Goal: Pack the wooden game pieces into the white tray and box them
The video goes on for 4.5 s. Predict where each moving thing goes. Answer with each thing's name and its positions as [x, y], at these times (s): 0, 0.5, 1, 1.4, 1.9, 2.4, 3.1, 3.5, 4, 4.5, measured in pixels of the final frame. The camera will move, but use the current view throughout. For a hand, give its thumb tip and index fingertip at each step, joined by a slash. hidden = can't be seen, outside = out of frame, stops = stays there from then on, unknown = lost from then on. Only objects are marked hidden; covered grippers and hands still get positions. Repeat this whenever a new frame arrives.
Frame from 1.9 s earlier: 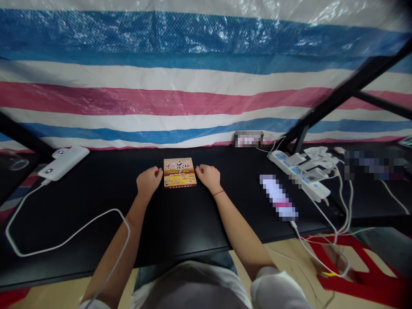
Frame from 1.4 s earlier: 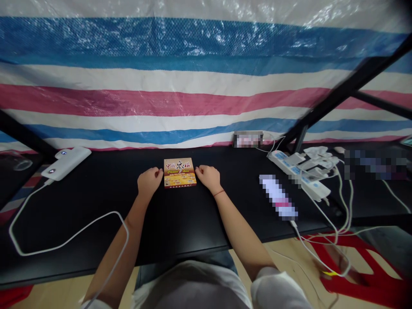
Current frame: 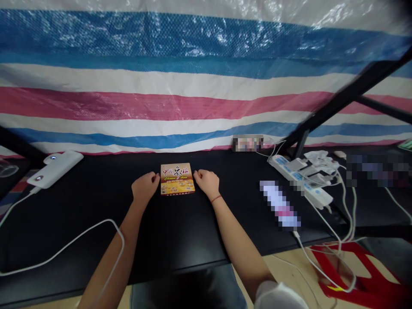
Chinese chess box lid: [177, 179] [177, 179] [177, 179] [177, 179] [175, 179] [150, 177] [137, 188] [137, 193] [122, 205] [122, 205]
white tray of chess pieces: hidden hidden hidden hidden [178, 194] [175, 183] [177, 180] [177, 180] [168, 186] [169, 185]
left hand: [157, 176]/[154, 184] [156, 176]/[153, 185] [156, 176]/[153, 185] [155, 175]/[156, 179] [162, 184]/[166, 176] [157, 185]/[144, 170] [137, 189]/[116, 180] [154, 181]/[154, 175] [151, 181]/[150, 186] [152, 174]/[152, 172]
right hand: [196, 172]/[199, 180] [196, 173]/[198, 180] [195, 174]/[199, 181] [196, 173]/[198, 180] [192, 176]/[189, 171] [189, 170]/[184, 165] [192, 175]/[189, 177] [192, 175]/[189, 177] [184, 179]/[180, 180] [184, 178]/[181, 177]

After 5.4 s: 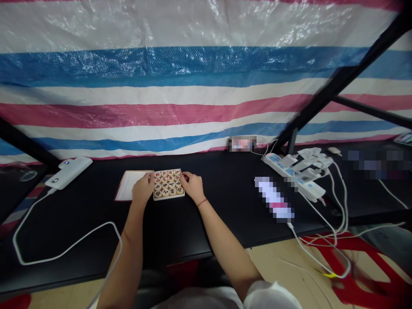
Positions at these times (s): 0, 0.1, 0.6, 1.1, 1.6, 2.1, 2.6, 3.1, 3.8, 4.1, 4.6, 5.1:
round wooden chess piece: [158, 174] [158, 174] [158, 174] [152, 176] hidden hidden hidden [154, 178] [155, 178] [155, 175] [170, 175] [170, 174]
left hand: [152, 175]/[153, 174] [152, 176]/[153, 175] [150, 176]/[150, 174] [154, 175]/[152, 174] [155, 176]/[153, 176] [155, 176]/[153, 176] [155, 177]/[155, 177] [156, 179]/[156, 178] [158, 180]/[159, 176] [156, 175]/[158, 171] [172, 175]/[172, 172] [174, 176]/[172, 174]
right hand: [183, 176]/[181, 176] [182, 176]/[180, 175] [179, 178]/[177, 176] [178, 178]/[177, 177] [179, 178]/[176, 177] [179, 178]/[176, 177] [178, 178]/[176, 177] [179, 178]/[176, 177] [179, 179]/[176, 177] [179, 178]/[176, 177] [170, 181]/[169, 173] [172, 181]/[169, 173]

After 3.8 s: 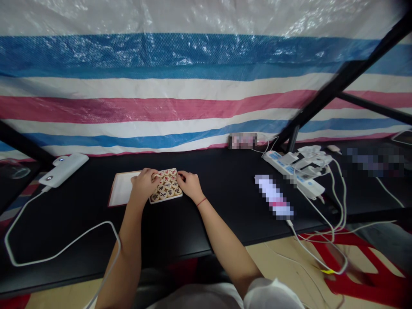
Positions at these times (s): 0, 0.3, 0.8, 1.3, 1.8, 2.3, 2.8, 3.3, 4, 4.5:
round wooden chess piece: [154, 176] [154, 173] [170, 173] [170, 172] [188, 164] [189, 162] hidden hidden hidden hidden
round wooden chess piece: hidden hidden hidden hidden [158, 165] [172, 170] [188, 162] [186, 161] stops
left hand: [157, 177]/[158, 173] [155, 173]/[157, 169] [172, 173]/[171, 170] [174, 174]/[172, 172] [161, 169]/[159, 161] [171, 175]/[172, 168] [149, 175]/[152, 169] [149, 173]/[154, 172] [149, 173]/[154, 171] [151, 171]/[153, 168]
right hand: [178, 176]/[176, 175] [178, 175]/[176, 175] [170, 179]/[169, 171] [172, 178]/[169, 171] [189, 166]/[188, 165] [169, 176]/[169, 170] [190, 165]/[187, 161] [187, 164]/[185, 161] stops

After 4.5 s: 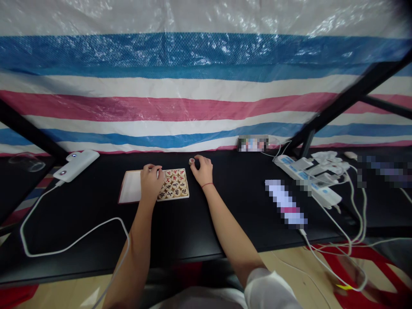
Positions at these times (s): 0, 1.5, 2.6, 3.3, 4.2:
round wooden chess piece: [158, 173] [196, 162] [200, 162] hidden hidden
round wooden chess piece: hidden [171, 166] [178, 171] [200, 161] [197, 161]
left hand: [160, 170]/[162, 167] [171, 167]/[169, 163] [178, 174]/[179, 169] [175, 172]/[176, 165] [171, 172]/[173, 167]
right hand: [193, 164]/[193, 160] [194, 166]/[195, 162] [178, 174]/[177, 171] [200, 166]/[199, 162] [198, 163]/[197, 161]

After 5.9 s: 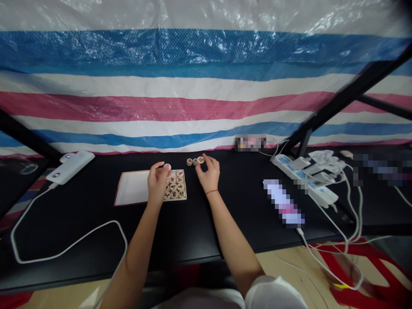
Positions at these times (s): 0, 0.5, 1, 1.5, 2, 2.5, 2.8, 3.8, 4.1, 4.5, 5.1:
round wooden chess piece: [167, 167] [170, 167] [195, 163] [202, 162] stops
round wooden chess piece: hidden hidden hidden hidden hidden hidden hidden [175, 174] [175, 172] [183, 172] [208, 168]
left hand: [168, 165]/[165, 164] [173, 171]/[169, 164] [180, 176]/[178, 166] [175, 174]/[176, 165] [170, 173]/[172, 168] [175, 173]/[174, 175] [178, 173]/[176, 176] [176, 177]/[174, 178] [175, 174]/[173, 174] [183, 174]/[182, 173] [181, 174]/[180, 165]
right hand: [200, 163]/[201, 154] [203, 164]/[202, 162] [192, 165]/[192, 160] [203, 166]/[203, 163] [201, 164]/[202, 159] [182, 171]/[181, 170] [182, 171]/[181, 172] [181, 176]/[177, 174] [179, 178]/[176, 171] [185, 176]/[185, 169] [207, 170]/[208, 167]

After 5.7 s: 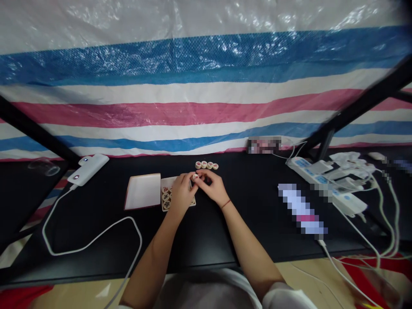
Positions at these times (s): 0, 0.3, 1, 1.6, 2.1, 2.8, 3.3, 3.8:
round wooden chess piece: [195, 178] [208, 167] [216, 164] stops
round wooden chess piece: hidden hidden hidden hidden hidden [170, 188] [166, 182] [188, 183]
left hand: [195, 181]/[195, 173] [195, 181]/[194, 170] [194, 180]/[197, 174] [167, 182]/[171, 182] [171, 183]/[171, 185] [172, 189]/[175, 190] [171, 183]/[170, 177] [185, 180]/[181, 177]
right hand: [198, 178]/[197, 172] [207, 171]/[207, 164] [216, 167]/[216, 164] [188, 181]/[187, 186] [191, 181]/[192, 188] [193, 182]/[195, 190] [192, 182]/[192, 188] [187, 184]/[185, 178]

